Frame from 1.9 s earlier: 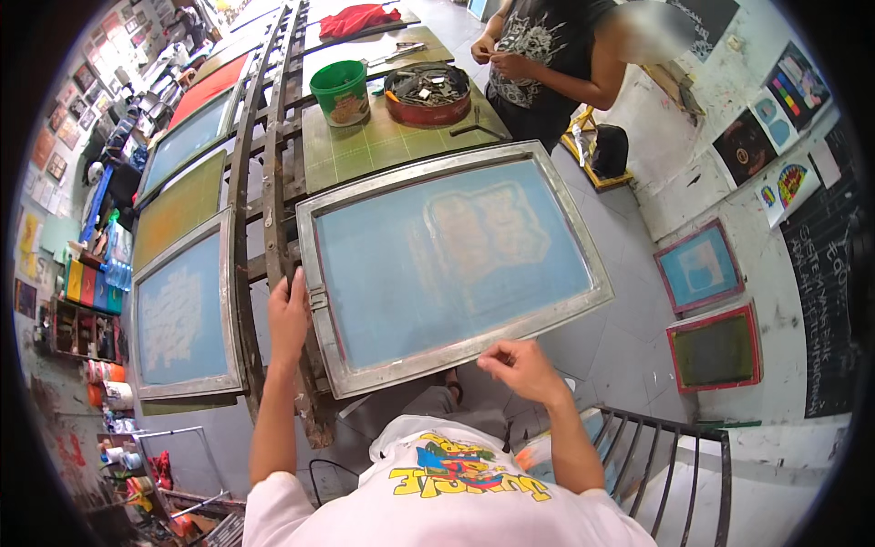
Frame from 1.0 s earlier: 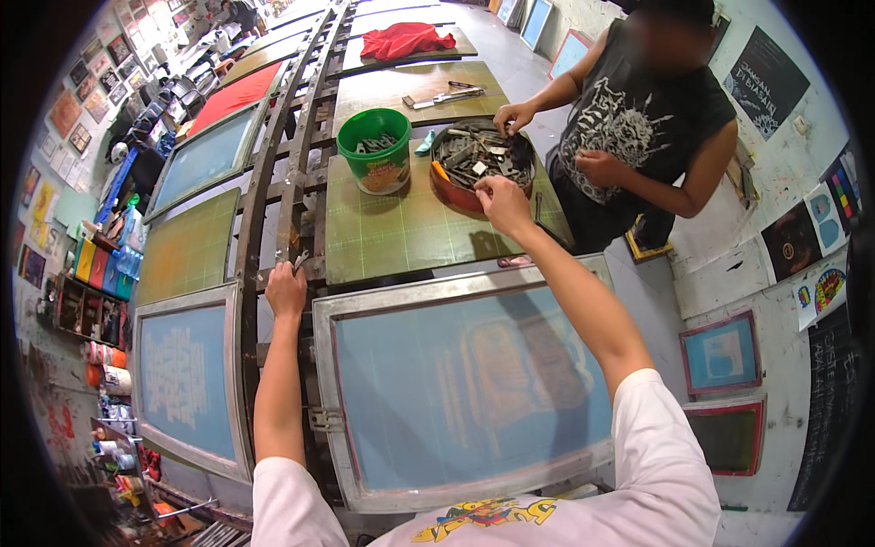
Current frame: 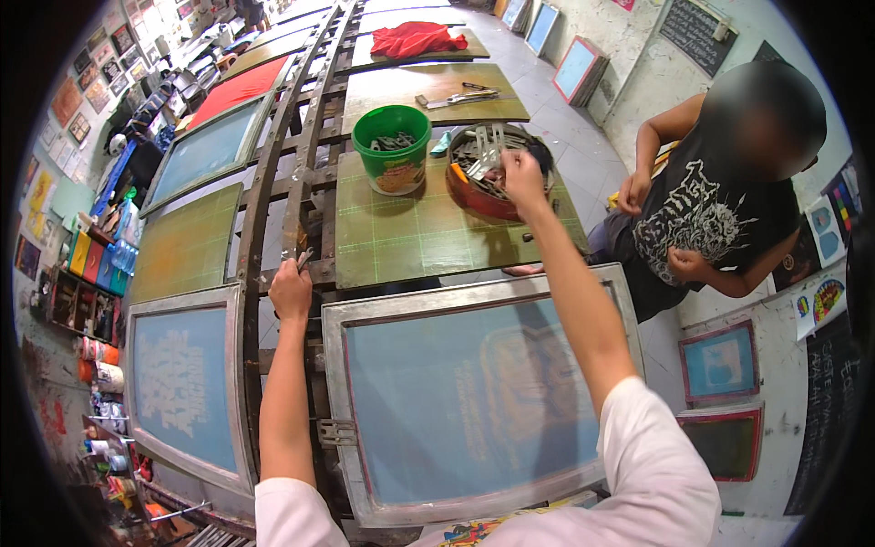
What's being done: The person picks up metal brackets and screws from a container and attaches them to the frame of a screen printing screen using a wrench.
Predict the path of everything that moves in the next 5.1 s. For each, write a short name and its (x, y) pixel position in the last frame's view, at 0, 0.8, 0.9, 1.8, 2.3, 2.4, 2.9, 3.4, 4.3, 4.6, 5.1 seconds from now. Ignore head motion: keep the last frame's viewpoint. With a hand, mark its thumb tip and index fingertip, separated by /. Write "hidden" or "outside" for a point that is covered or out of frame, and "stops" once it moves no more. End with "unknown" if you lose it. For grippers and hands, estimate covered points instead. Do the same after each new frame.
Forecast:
dark open-end wrench: (304, 258) hidden hidden (718, 322) (684, 236) (669, 225) (598, 255) (477, 300) (509, 236) stops
slotted metal bracket: (487, 153) (702, 483) (716, 474) (726, 316) (687, 222) (669, 207) (588, 149) (538, 142) (560, 191) hidden hidden
left hand: (303, 266)/(295, 269) (592, 452)/(585, 464) (643, 474)/(642, 479) (727, 319)/(725, 314) (692, 230)/(686, 225) (673, 214)/(669, 212) (607, 203)/(595, 205) (490, 287)/(480, 300) (550, 200)/(549, 203) (548, 207)/(543, 206) (530, 180)/(514, 193)
right hand: (501, 151)/(495, 159) (713, 474)/(713, 468) (727, 470)/(727, 466) (729, 310)/(723, 309) (687, 213)/(681, 214) (668, 196)/(662, 199) (583, 141)/(570, 143) (537, 140)/(521, 146) (500, 137)/(492, 139) (527, 163)/(512, 168) (490, 145)/(481, 143)

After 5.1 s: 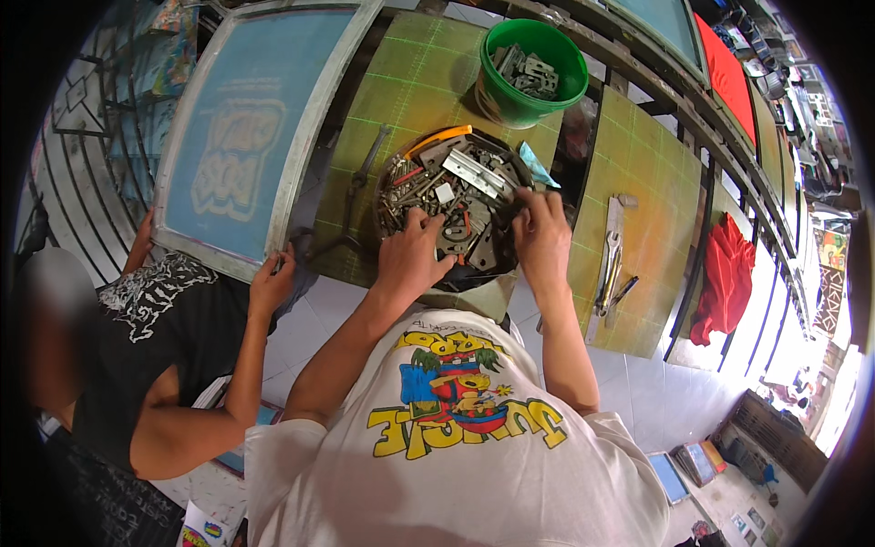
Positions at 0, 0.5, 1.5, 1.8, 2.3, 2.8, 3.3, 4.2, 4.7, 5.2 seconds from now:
slotted metal bracket: hidden hidden hidden hidden (506, 241) (526, 240) (519, 218) hidden hidden hidden
left hand: (449, 257)/(438, 221) (433, 235)/(430, 229) (437, 238)/(418, 210) (453, 294)/(445, 261) (430, 246)/(418, 233) (433, 203)/(429, 197) (415, 223)/(437, 209) (425, 234)/(424, 237) (417, 218)/(414, 240) (382, 223)/(392, 225)
right hand: (518, 217)/(521, 198) (523, 214)/(533, 193) (473, 285)/(461, 226) (496, 263)/(481, 229) (510, 258)/(512, 223) (521, 239)/(527, 225) (522, 233)/(516, 211) (494, 195)/(500, 170) (439, 274)/(451, 267) (481, 235)/(473, 239)

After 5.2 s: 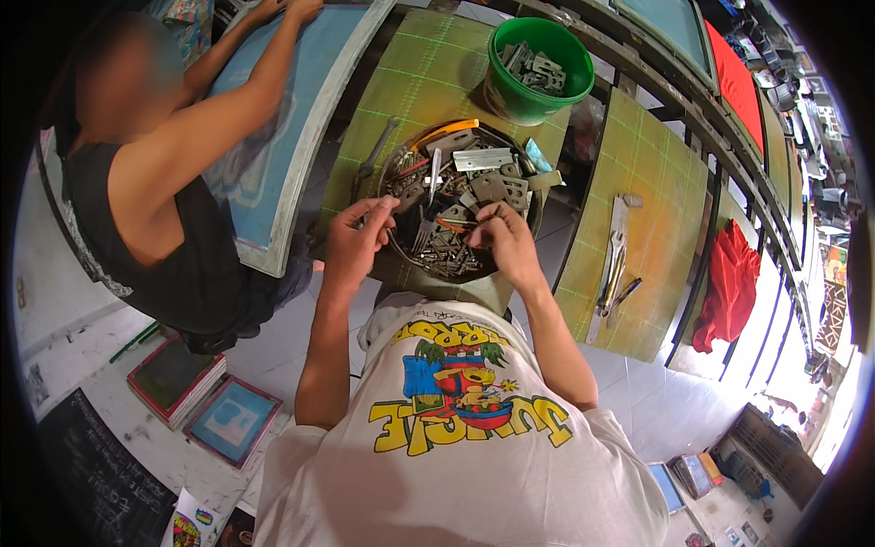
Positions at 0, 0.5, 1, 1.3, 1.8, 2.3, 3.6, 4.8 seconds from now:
slotted metal bracket: hidden hidden hidden hidden (395, 267) (407, 254) (393, 252) (390, 235)
handful of screws: (495, 215) (360, 229) (359, 233) (374, 234) (401, 235) (430, 236) (392, 228) hidden
shiny ridged metal plate: (483, 159) (483, 159) (483, 159) (483, 159) (483, 159) (483, 159) (467, 161) (504, 134)
left hand: (388, 201)/(398, 205) (382, 208)/(394, 210) (381, 210)/(393, 213) (373, 208)/(384, 210) (402, 207)/(422, 211) (400, 198)/(429, 206) (400, 188)/(415, 197) (437, 167)/(411, 196)
right hand: (482, 220)/(475, 224) (456, 248)/(462, 239) (439, 249)/(449, 234) (430, 257)/(443, 246) (514, 229)/(512, 215) (543, 204)/(527, 212) (466, 217)/(489, 187) (492, 211)/(492, 165)

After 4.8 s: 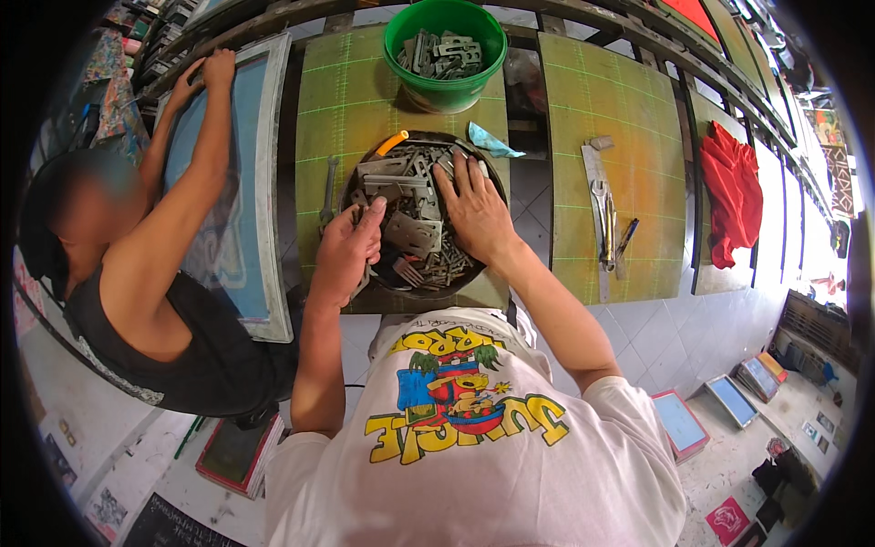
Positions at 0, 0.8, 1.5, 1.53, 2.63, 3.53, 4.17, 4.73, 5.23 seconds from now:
left hand: (379, 199)/(367, 235) (394, 194)/(379, 215) (432, 214)/(435, 203) (433, 216)/(435, 207) (435, 174)/(426, 173) (419, 223)/(422, 204) (422, 222)/(426, 202) (424, 222)/(424, 212) (423, 226)/(425, 209)
right hand: (461, 207)/(442, 164) (406, 272)/(397, 237) (493, 190)/(497, 187) (487, 187)/(491, 185) (422, 230)/(448, 218) (471, 187)/(470, 193) (491, 193)/(484, 193) (473, 184)/(473, 186) (469, 177)/(471, 175)

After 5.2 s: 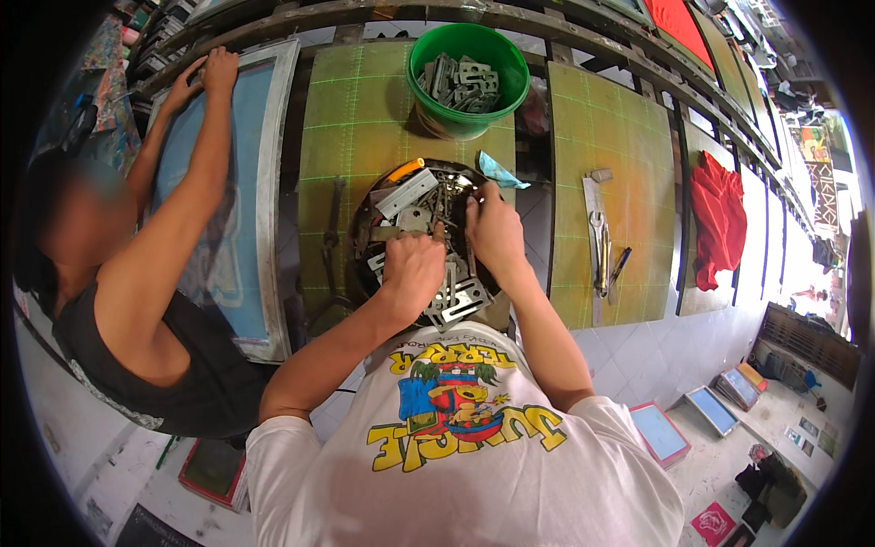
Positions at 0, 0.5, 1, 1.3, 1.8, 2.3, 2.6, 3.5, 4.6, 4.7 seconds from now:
slotted metal bracket: hidden (407, 287) (461, 323) (452, 335) (436, 338) (377, 332) (373, 304) (370, 286) (379, 318) (378, 323)
handful of screws: hidden (414, 263) (467, 299) (458, 314) (449, 316) (371, 304) hidden hidden hidden hidden
left hand: (431, 251)/(432, 234) (417, 221)/(458, 230) (466, 265)/(507, 271) (469, 283)/(487, 287) (451, 281)/(462, 296) (373, 265)/(372, 288) (382, 231)/(392, 253) (384, 224)/(407, 216) (392, 256)/(418, 250) (390, 261)/(415, 255)
right hand: (478, 205)/(479, 203) (530, 230)/(502, 214) (520, 284)/(515, 245) (491, 309)/(479, 262) (472, 224)/(473, 210) (411, 260)/(426, 229) (438, 246)/(442, 217) (434, 257)/(444, 220) (463, 184)/(466, 192) (461, 186)/(465, 193)

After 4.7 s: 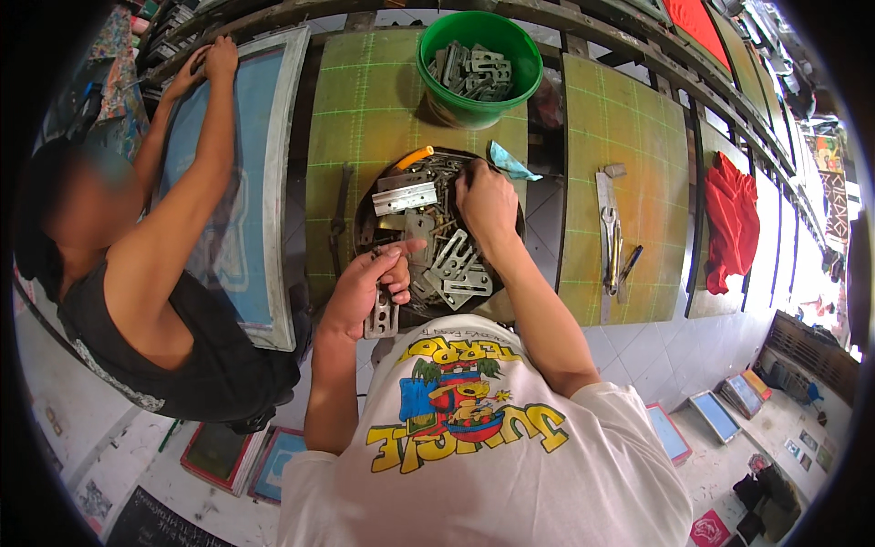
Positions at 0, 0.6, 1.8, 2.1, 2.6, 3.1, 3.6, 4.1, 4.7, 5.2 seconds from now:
slotted metal bracket: (381, 312) (382, 313) (381, 314) (382, 315) (382, 319) (385, 313) (397, 291) (387, 315) (385, 333) (391, 341)
handful of screws: hidden (380, 295) (376, 297) (378, 297) (377, 301) (382, 295) (382, 295) (383, 296) (382, 312) (391, 317)
left hand: (396, 250)/(422, 245) (397, 250)/(423, 248) (383, 249)/(411, 240) (387, 250)/(415, 243) (388, 255)/(415, 248) (396, 250)/(422, 244) (419, 225)/(443, 230) (399, 248)/(426, 252) (395, 260)/(423, 263) (405, 268)/(430, 272)
right hand: (471, 176)/(475, 184) (458, 186)/(462, 183) (473, 196)/(474, 198) (496, 199)/(483, 210) (456, 193)/(469, 195) (549, 209)/(530, 238) (500, 229)/(501, 227) (482, 208)/(482, 209) (482, 198)/(485, 196) (495, 200)/(493, 217)

